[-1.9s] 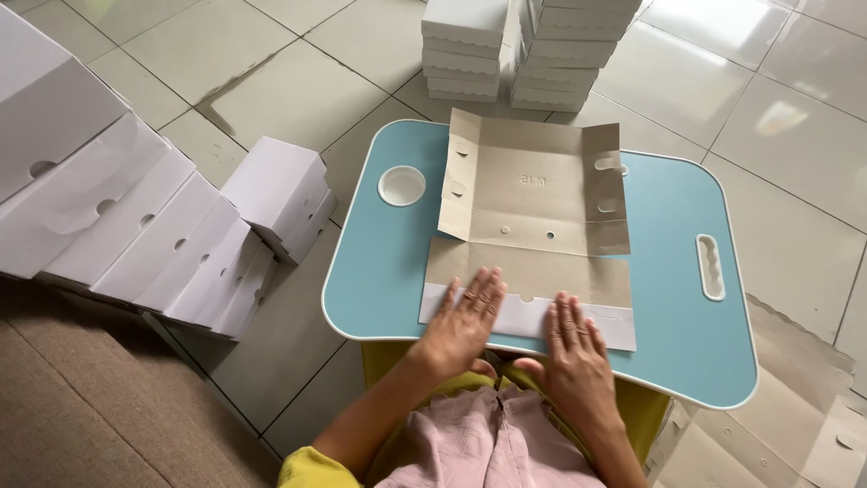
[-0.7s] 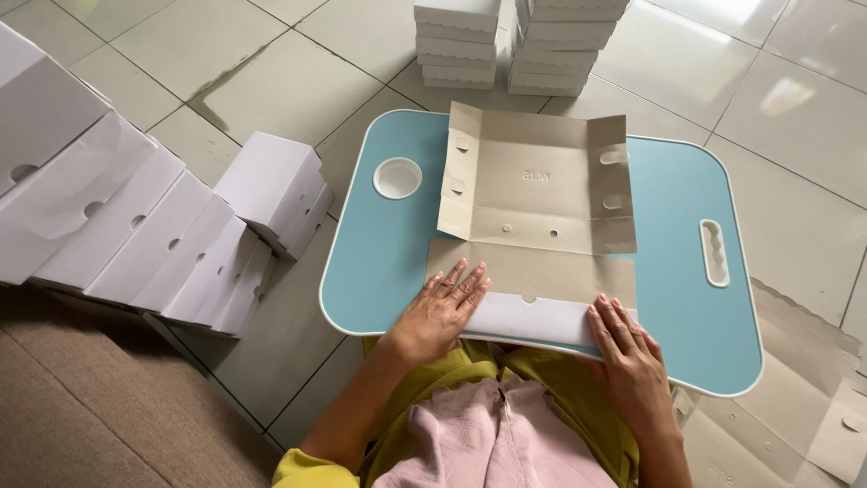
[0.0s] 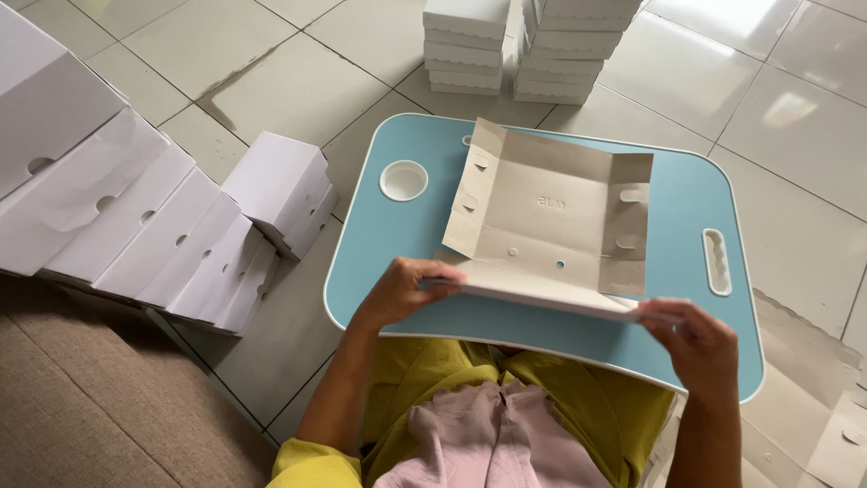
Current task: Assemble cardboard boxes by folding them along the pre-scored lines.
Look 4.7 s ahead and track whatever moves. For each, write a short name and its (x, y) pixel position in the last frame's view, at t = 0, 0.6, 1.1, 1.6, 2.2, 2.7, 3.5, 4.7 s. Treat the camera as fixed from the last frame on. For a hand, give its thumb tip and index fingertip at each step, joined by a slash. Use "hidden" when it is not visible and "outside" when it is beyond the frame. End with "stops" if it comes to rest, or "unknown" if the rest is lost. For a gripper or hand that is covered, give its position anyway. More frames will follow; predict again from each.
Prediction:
white and brown cardboard box blank: (545, 233) (543, 214) (537, 203) (532, 200) (535, 204) (534, 200) (537, 200) (535, 214)
left hand: (458, 293)/(466, 279) (459, 209)/(432, 220) (446, 210)/(445, 198) (537, 238)/(548, 207) (559, 258)/(564, 213) (559, 261)/(561, 207) (523, 222)/(530, 186) (508, 198)/(512, 188)
right hand: (645, 321)/(648, 307) (643, 202)/(639, 212) (620, 194)/(624, 187) (606, 204)/(624, 183) (564, 216)/(561, 195) (574, 215)/(563, 204) (530, 158)/(535, 139) (528, 180)/(534, 178)

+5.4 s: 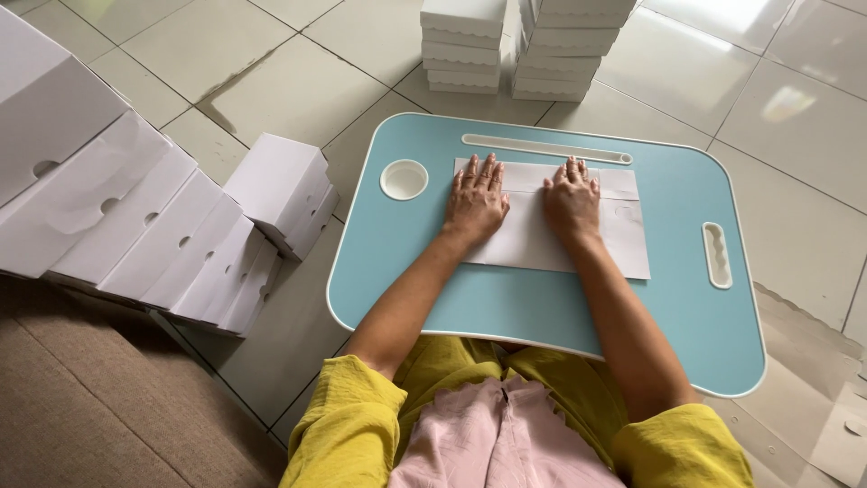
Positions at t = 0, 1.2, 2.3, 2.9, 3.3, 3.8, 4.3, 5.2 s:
left hand: (504, 196)/(500, 166) (526, 197)/(519, 167) (490, 184)/(493, 153) (554, 218)/(560, 185) (493, 204)/(495, 173) (486, 208)/(490, 173) (486, 208)/(490, 176) (515, 242)/(520, 206)
right hand: (545, 180)/(558, 165) (580, 176)/(606, 165) (496, 199)/(497, 176) (576, 188)/(595, 167) (579, 189)/(597, 167) (494, 221)/(492, 191) (522, 188)/(532, 163) (585, 186)/(583, 158)

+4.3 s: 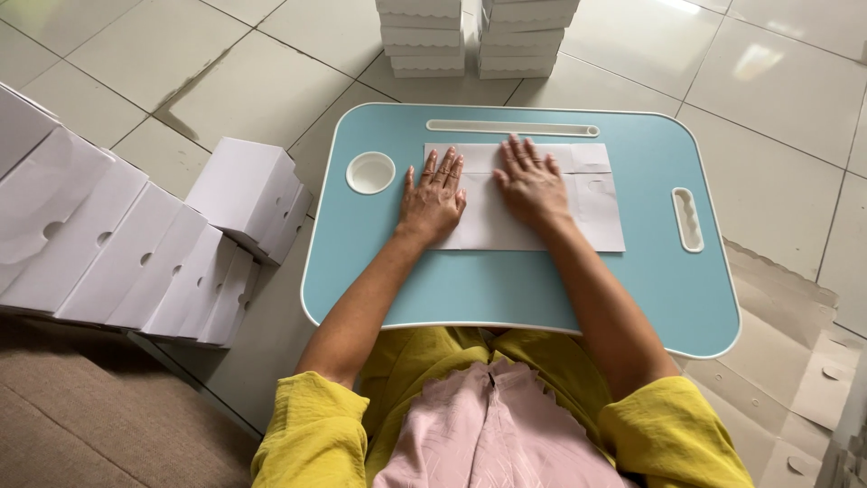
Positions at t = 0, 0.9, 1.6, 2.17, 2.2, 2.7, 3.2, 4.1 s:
white and brown cardboard box blank: (522, 197) (517, 197) (520, 195) (518, 198) (518, 198) (521, 208) (523, 209) (530, 224)
left hand: (461, 193)/(462, 160) (491, 225)/(494, 188) (506, 241)/(495, 186) (507, 249)/(491, 187) (508, 249)/(492, 187) (482, 210)/(478, 171) (483, 220)/(475, 197) (532, 356)/(525, 287)
right hand: (494, 170)/(503, 143) (557, 162)/(552, 134) (528, 195)/(518, 180) (520, 187)/(524, 168) (523, 186)/(527, 166) (522, 187)/(537, 172) (554, 218)/(565, 219) (523, 328)/(528, 293)

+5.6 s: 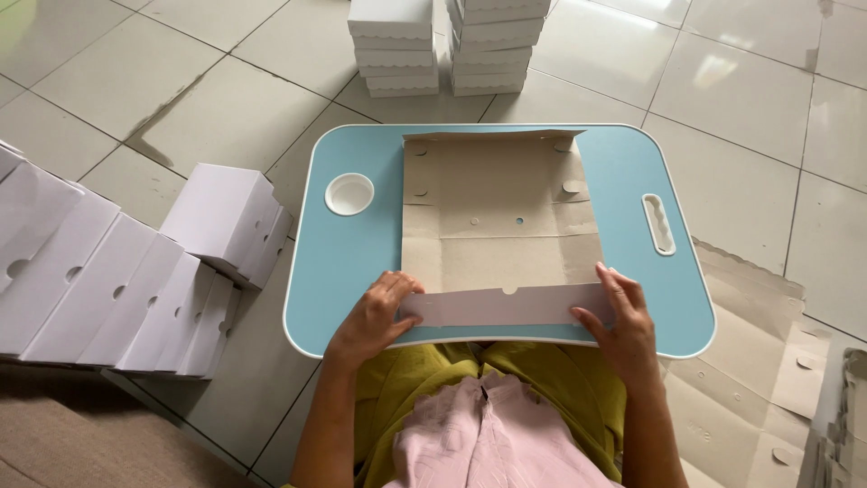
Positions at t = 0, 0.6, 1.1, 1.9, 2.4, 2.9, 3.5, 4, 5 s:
left hand: (420, 322)/(424, 294) (413, 313)/(431, 318) (436, 293)/(440, 299) (493, 372)/(513, 323) (488, 352)/(536, 340) (486, 353)/(534, 338) (493, 355)/(532, 337) (358, 272)/(360, 239) (500, 299)/(502, 266)
right hand: (574, 312)/(599, 266) (613, 317)/(624, 262) (580, 295)/(582, 263) (553, 348)/(537, 334) (584, 347)/(582, 306) (609, 270)/(589, 250) (517, 272)/(516, 243) (516, 272)/(514, 243) (526, 265)/(519, 247)

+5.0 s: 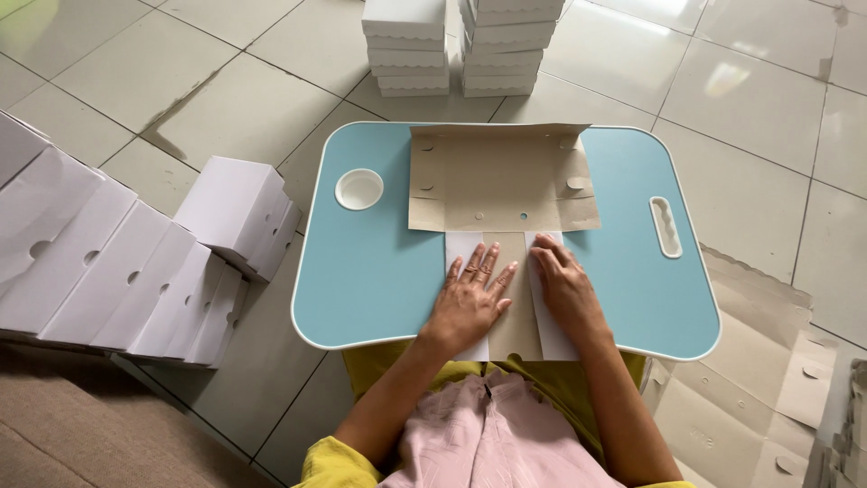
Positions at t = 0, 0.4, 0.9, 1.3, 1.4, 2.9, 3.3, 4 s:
left hand: (511, 300)/(513, 267) (514, 300)/(519, 266) (486, 260)/(479, 216) (438, 230)/(416, 195) (440, 228)/(418, 189) (527, 264)/(530, 225) (526, 266)/(531, 229) (431, 166)/(428, 160)
right hand: (537, 267)/(530, 249) (532, 264)/(564, 196) (517, 251)/(513, 222) (517, 249)/(512, 222) (517, 250)/(512, 222) (572, 158)/(577, 137) (518, 180)/(525, 156) (503, 199)/(510, 172)

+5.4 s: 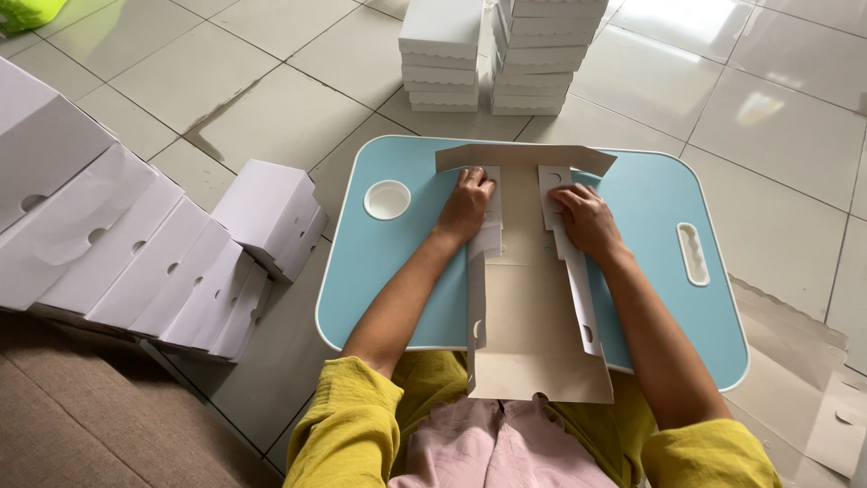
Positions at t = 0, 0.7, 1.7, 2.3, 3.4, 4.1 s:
left hand: (481, 192)/(491, 193) (476, 187)/(478, 151) (486, 188)/(480, 159) (496, 186)/(484, 160) (484, 269)/(482, 241) (509, 306)/(501, 265)
right hand: (561, 203)/(548, 195) (564, 183)/(579, 168) (535, 187)/(554, 158) (558, 165)/(557, 159) (582, 323)/(577, 287) (577, 324)/(570, 288)

